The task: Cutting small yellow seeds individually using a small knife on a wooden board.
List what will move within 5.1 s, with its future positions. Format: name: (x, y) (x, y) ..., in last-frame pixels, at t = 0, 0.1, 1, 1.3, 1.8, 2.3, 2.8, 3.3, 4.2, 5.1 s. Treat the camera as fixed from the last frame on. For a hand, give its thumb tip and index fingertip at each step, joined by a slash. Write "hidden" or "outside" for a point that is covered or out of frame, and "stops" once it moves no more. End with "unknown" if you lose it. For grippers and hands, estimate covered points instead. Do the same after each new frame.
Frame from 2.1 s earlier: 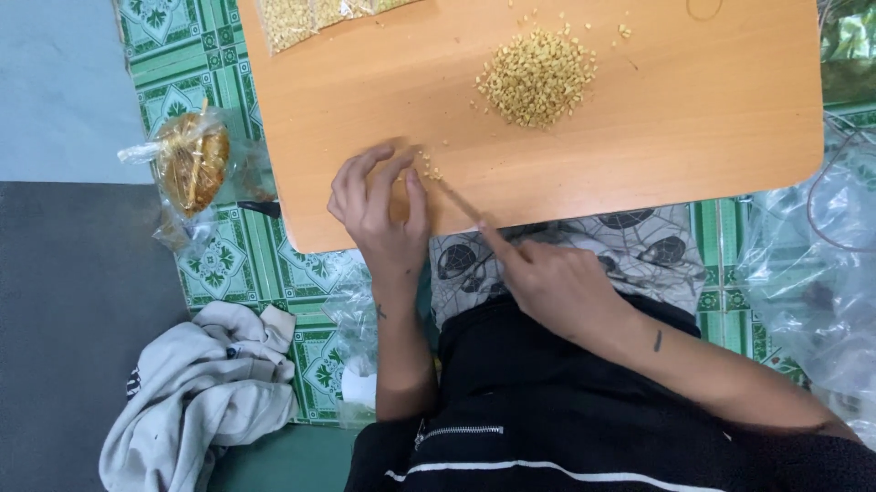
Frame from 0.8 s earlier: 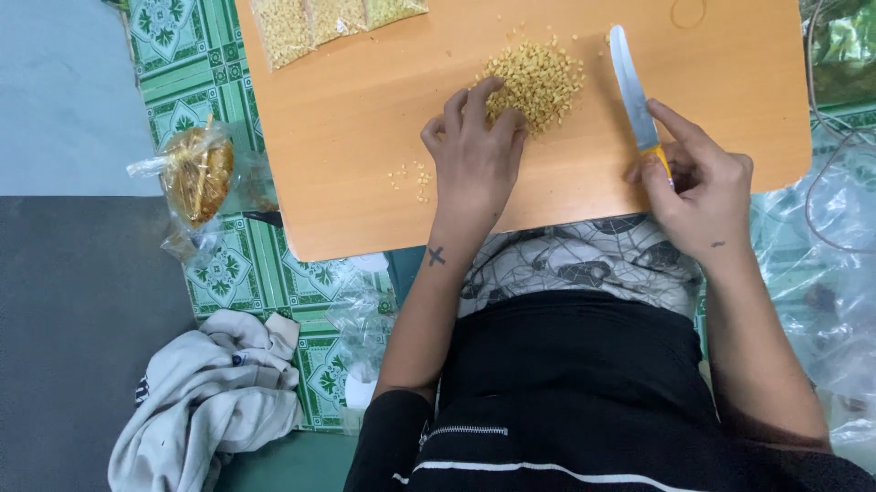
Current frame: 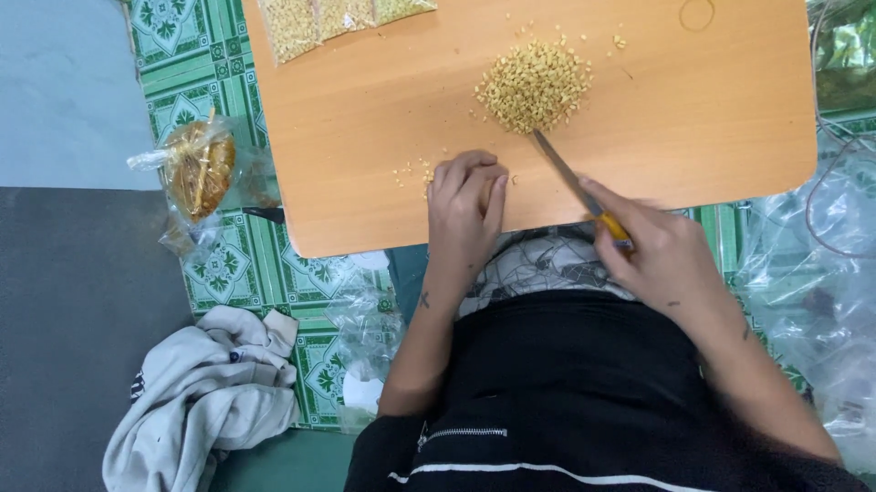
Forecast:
small knife with yellow handle: (586, 198) (581, 200) (536, 203) (534, 202) (534, 203) (533, 203) (533, 204) (530, 203) stops
right hand: (605, 229)/(592, 178) (603, 233)/(584, 180) (566, 254)/(546, 205) (567, 253)/(544, 205) (568, 250)/(543, 204) (567, 253)/(545, 206) (567, 255)/(541, 207) (565, 257)/(538, 207) (555, 268)/(534, 209) (554, 269)/(537, 213)

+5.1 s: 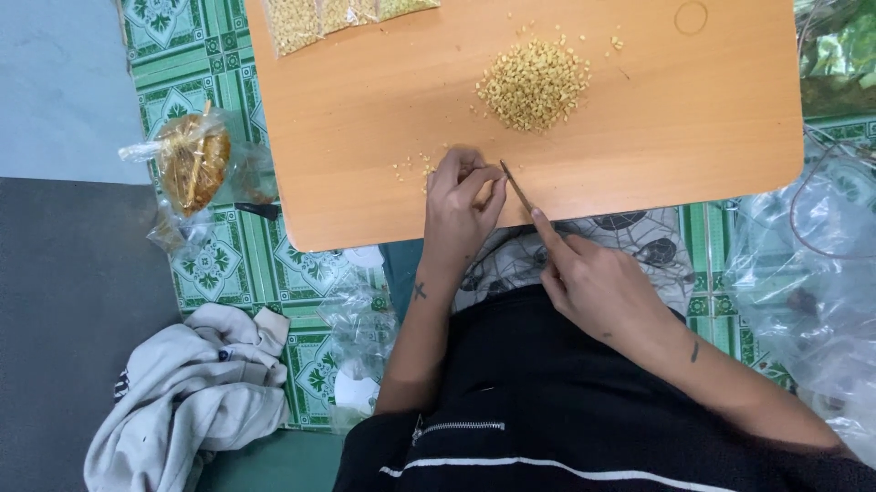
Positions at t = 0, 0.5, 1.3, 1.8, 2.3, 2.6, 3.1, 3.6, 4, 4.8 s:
small knife with yellow handle: (527, 205) (523, 204) (557, 188) (441, 215) (616, 153) (723, 86) (720, 65) (710, 80) (568, 194) (523, 194)
left hand: (500, 177)/(499, 180) (497, 177)/(496, 180) (465, 180)/(473, 160) (378, 187)/(380, 171) (434, 222)/(388, 159) (450, 159)/(439, 142) (592, 31)/(600, 40) (578, 64)/(577, 57) (502, 185)/(497, 179) (494, 174)/(496, 172)
right hand: (554, 267)/(538, 212) (550, 266)/(531, 207) (583, 249)/(564, 194) (477, 259)/(447, 221) (641, 194)/(630, 144) (728, 115)/(727, 77) (717, 93)/(714, 64) (711, 103)/(708, 71) (596, 241)/(572, 177) (553, 258)/(534, 193)

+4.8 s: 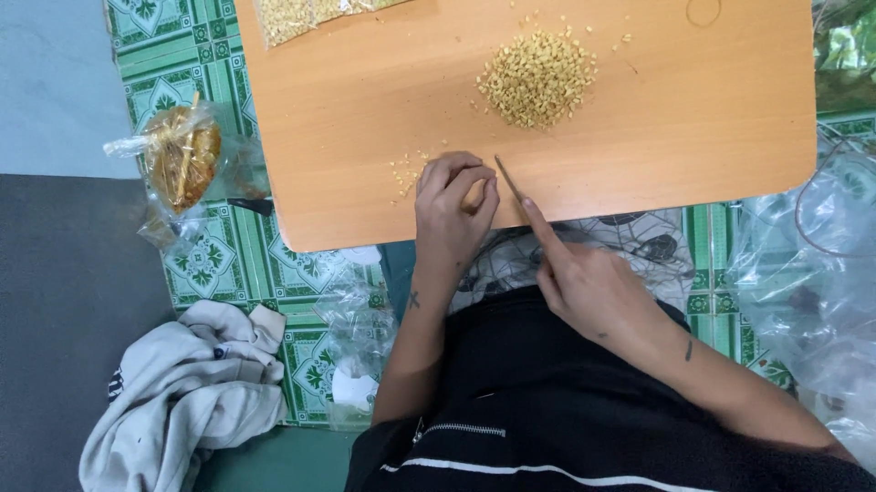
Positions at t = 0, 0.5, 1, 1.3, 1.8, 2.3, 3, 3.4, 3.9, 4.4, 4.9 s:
small knife with yellow handle: (520, 200) (515, 203) (504, 189) (522, 198) (511, 202) (508, 197) (527, 216) (502, 208) (569, 199) (605, 185) (604, 188)
left hand: (491, 179)/(492, 176) (491, 180)/(492, 178) (489, 180)/(492, 176) (489, 180)/(492, 176) (488, 179)/(490, 177) (488, 179)/(490, 173) (468, 174)/(474, 160) (453, 181)/(454, 161) (417, 150)/(404, 118) (526, 129)/(517, 129) (528, 131)/(521, 135)
right hand: (551, 265)/(531, 199) (547, 268)/(527, 202) (533, 256)/(517, 192) (545, 270)/(533, 204) (537, 269)/(523, 210) (536, 264)/(517, 205) (564, 257)/(541, 219) (530, 265)/(517, 213) (581, 236)/(579, 186) (613, 222)/(622, 168) (614, 226)/(617, 169)

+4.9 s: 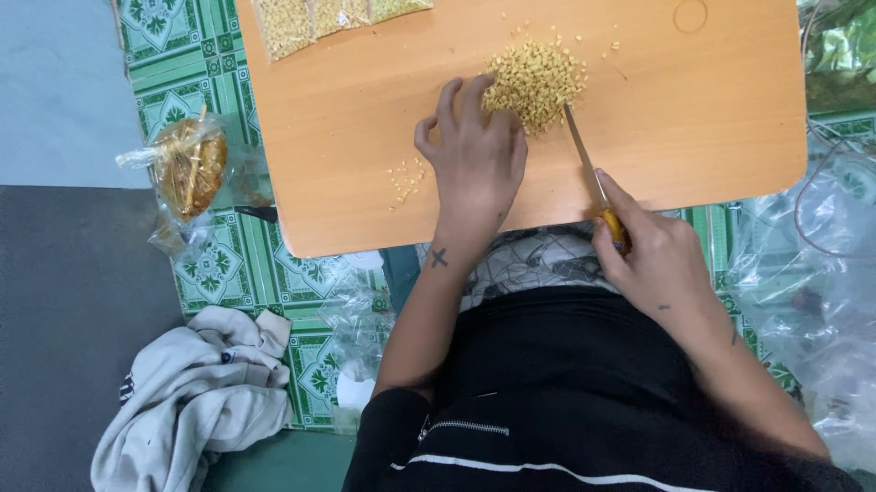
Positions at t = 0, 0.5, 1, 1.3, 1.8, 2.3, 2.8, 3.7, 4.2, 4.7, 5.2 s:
small knife with yellow handle: (595, 189) (557, 202) (552, 207) (553, 206) (562, 203) (559, 207) (558, 208) (535, 208) stops
left hand: (520, 134)/(513, 138) (506, 184)/(501, 185) (499, 175)/(500, 174) (510, 181)/(498, 182) (541, 185)/(530, 188) (529, 188)/(524, 193) (514, 184)/(518, 181) (516, 192)/(515, 193) stops
right hand: (606, 226)/(607, 169) (578, 243)/(563, 195) (576, 249)/(559, 199) (577, 249)/(559, 199) (587, 243)/(572, 194) (579, 251)/(568, 202) (582, 252)/(568, 199) (563, 266)/(548, 204) stops

